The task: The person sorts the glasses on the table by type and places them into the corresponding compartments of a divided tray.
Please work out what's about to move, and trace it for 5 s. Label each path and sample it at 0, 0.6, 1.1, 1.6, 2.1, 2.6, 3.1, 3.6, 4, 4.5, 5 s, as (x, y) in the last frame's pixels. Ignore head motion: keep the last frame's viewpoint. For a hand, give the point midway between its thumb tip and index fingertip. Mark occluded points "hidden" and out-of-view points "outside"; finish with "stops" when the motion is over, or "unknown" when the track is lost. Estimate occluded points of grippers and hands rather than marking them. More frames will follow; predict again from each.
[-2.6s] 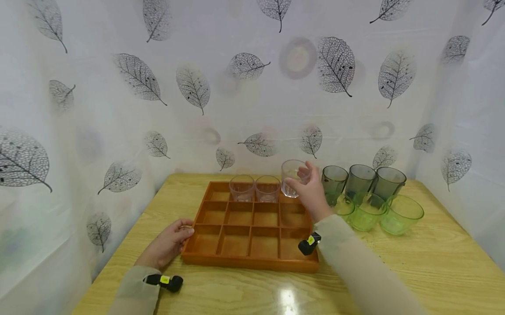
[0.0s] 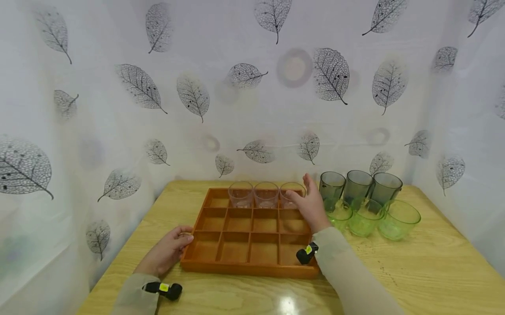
green glass: (398, 220) (398, 220) (398, 220) (398, 220) (398, 220) (398, 220) (397, 217) (397, 216) (399, 216) (402, 213) (406, 205)
right hand: (297, 181) (305, 175) (332, 179) (375, 186) (415, 194) (416, 212) (409, 212) (403, 213) (404, 213) (407, 210) (409, 202)

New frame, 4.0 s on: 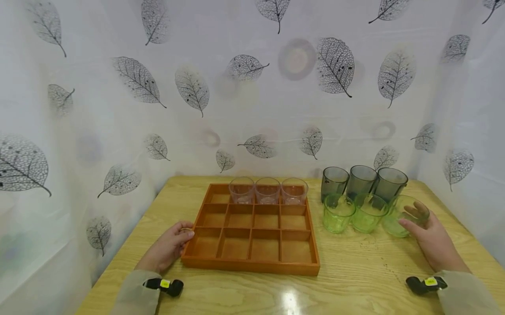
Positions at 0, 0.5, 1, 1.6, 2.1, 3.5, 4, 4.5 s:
green glass: (406, 216) (409, 213) (414, 205) (409, 190) (383, 181) (282, 181) (260, 190) (246, 200)
right hand: (409, 210) (413, 207) (414, 199) (411, 185) (387, 174) (283, 173) (260, 182) (246, 193)

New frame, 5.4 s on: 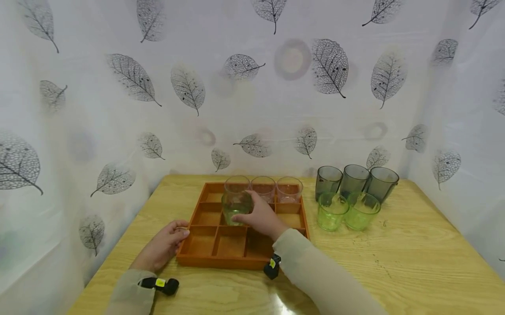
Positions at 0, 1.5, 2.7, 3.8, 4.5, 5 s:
right hand: (238, 203) (241, 195) (266, 179) (288, 174) (311, 173) (330, 173)

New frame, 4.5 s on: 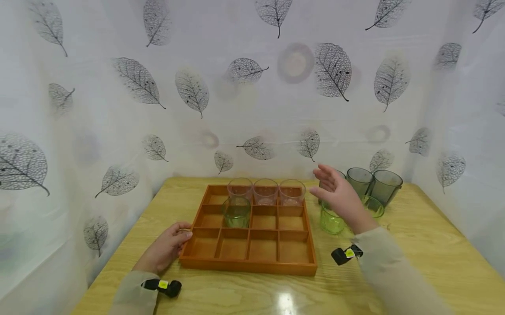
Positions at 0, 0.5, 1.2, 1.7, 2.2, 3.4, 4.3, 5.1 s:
right hand: (314, 175) (334, 176) (362, 177) (375, 183) (380, 192) (375, 206) (370, 209) (370, 209)

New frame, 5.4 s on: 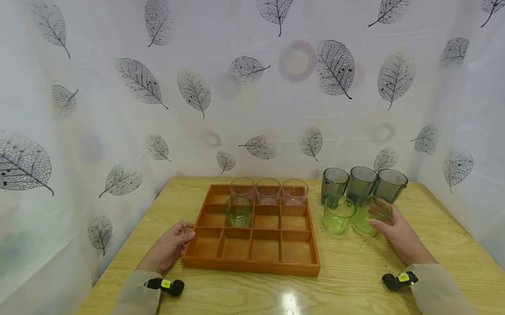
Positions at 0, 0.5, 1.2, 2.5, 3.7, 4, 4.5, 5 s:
green glass: (372, 216) (375, 213) (383, 203) (347, 187) (282, 194) (274, 200) (270, 208) (270, 211)
right hand: (375, 209) (377, 206) (381, 196) (349, 182) (283, 188) (276, 193) (271, 202) (271, 207)

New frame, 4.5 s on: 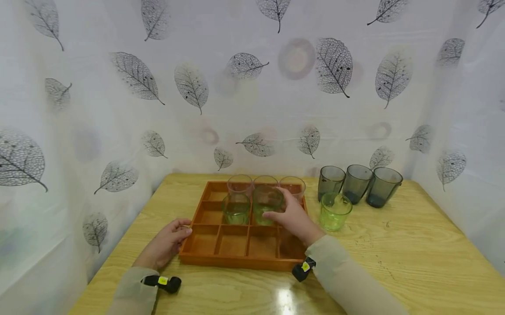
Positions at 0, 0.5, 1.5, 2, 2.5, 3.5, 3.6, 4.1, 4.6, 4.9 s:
right hand: (268, 199) (268, 204) (268, 204) (273, 200) (278, 194) (298, 185) (300, 185) (314, 184) (329, 185) (341, 187)

